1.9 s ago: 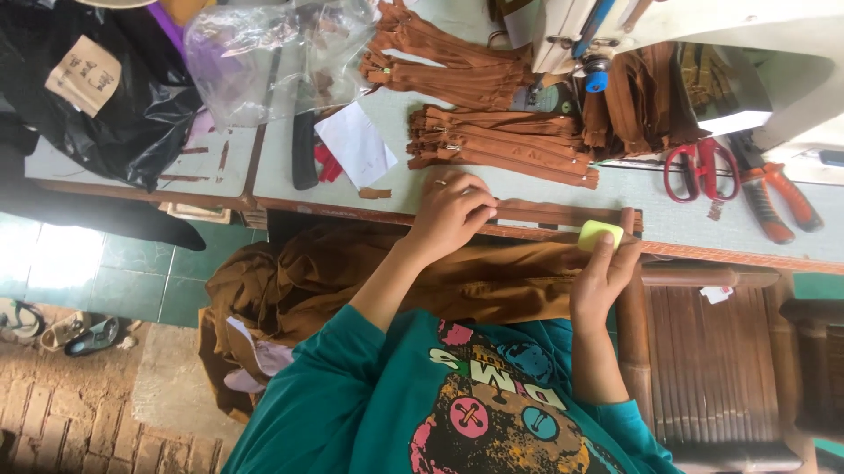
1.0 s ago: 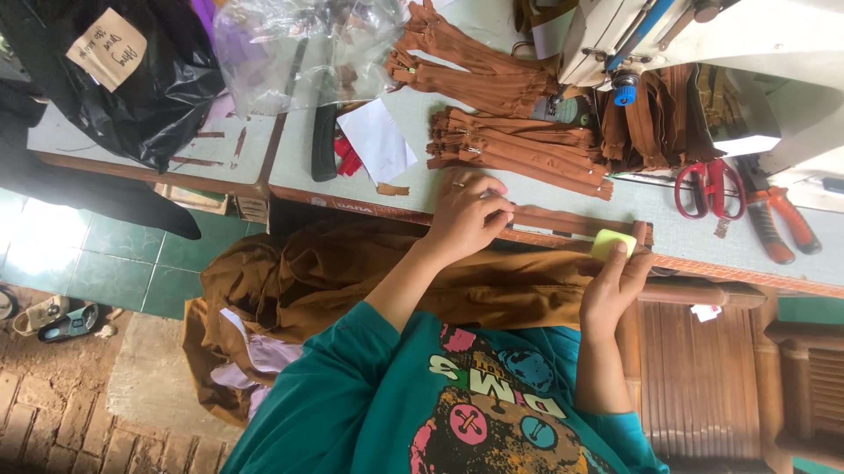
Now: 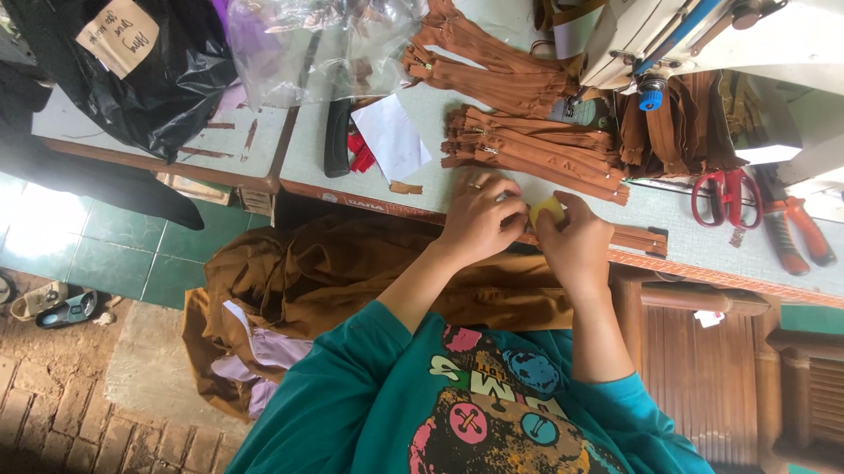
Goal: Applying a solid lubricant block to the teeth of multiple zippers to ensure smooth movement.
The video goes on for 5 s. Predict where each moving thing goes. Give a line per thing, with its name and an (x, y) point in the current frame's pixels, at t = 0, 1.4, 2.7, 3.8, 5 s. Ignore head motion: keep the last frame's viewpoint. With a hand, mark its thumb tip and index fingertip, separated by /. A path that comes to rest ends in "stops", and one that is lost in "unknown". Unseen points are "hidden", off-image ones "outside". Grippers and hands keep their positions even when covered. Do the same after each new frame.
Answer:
yellow wax block: (546, 211) (555, 227) (591, 188) (591, 215) (619, 255)
brown zipper: (580, 229) (582, 229) (552, 175) stops
brown zipper: hidden hidden (495, 84) (542, 204) (584, 227)
left hand: (520, 218)/(519, 214) (519, 216)/(519, 215) (530, 90)/(531, 81) (518, 191)/(521, 178) (536, 245)/(541, 216)
right hand: (552, 214)/(560, 196) (555, 232)/(567, 214) (596, 194)/(606, 208) (593, 210)/(591, 215) (627, 253)/(675, 236)

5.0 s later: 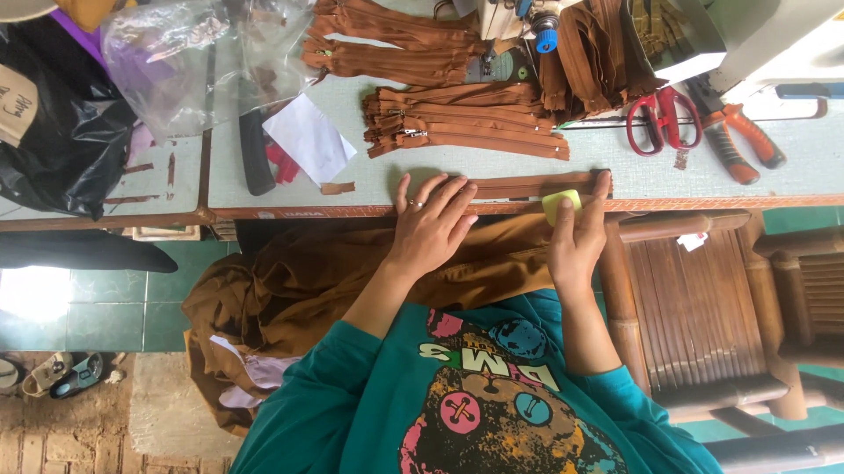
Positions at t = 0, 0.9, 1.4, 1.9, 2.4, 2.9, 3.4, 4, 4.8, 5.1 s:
yellow wax block: (562, 207) (560, 208) (568, 195) (482, 185) (476, 177) (483, 200) (513, 191) (509, 143) (519, 159) (518, 159)
brown zipper: (520, 187) (518, 187) (515, 188) (516, 186) (516, 186) (522, 187) (522, 191) (463, 140) stops
left hand: (476, 216)/(475, 186) (460, 191)/(462, 186) (462, 191)/(460, 188) (460, 192)/(455, 191) (456, 191)/(454, 193) (458, 193)/(457, 192) (459, 192)/(459, 190) (414, 143)/(418, 126) (402, 73)/(418, 75) (407, 57)/(416, 77)
right hand: (568, 203)/(612, 175) (571, 198)/(587, 177) (577, 192)/(575, 190) (484, 186)/(491, 166) (481, 176)/(483, 160) (487, 195)/(491, 178) (513, 193)/(525, 180) (511, 140)/(523, 141) (521, 157)/(533, 157) (518, 157)/(532, 158)

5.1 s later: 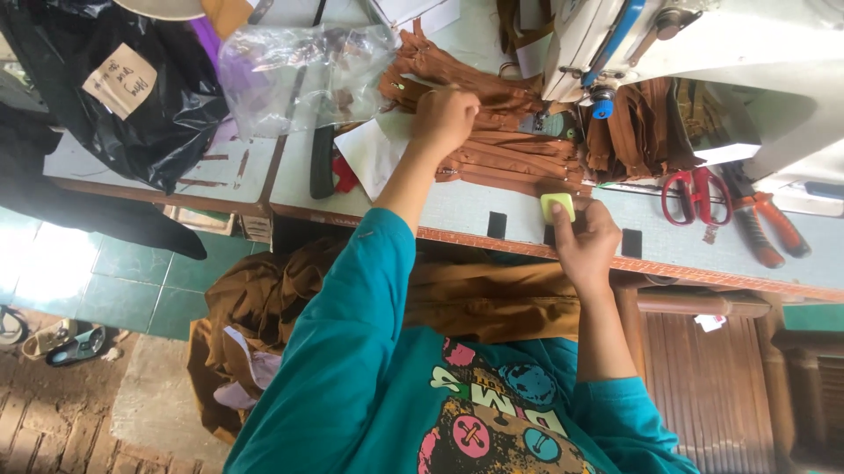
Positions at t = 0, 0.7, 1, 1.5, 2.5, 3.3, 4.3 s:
yellow wax block: (558, 208) (555, 223) (565, 229) (591, 240) (596, 253) (600, 243) (533, 222)
brown zipper: (455, 111) (499, 162) (530, 225) (548, 229) (555, 237) stops
left hand: (471, 105)/(476, 123) (487, 123)/(498, 125) (527, 223)/(527, 223) (507, 231)/(523, 222) (492, 231)/(500, 218) (497, 230)/(499, 226) (492, 228)/(493, 230)
right hand: (559, 206)/(571, 210) (555, 221)/(556, 216) (560, 224)/(562, 225) (591, 241)/(604, 241) (602, 250)/(600, 253) (609, 242)/(610, 234) (535, 220)/(544, 205)

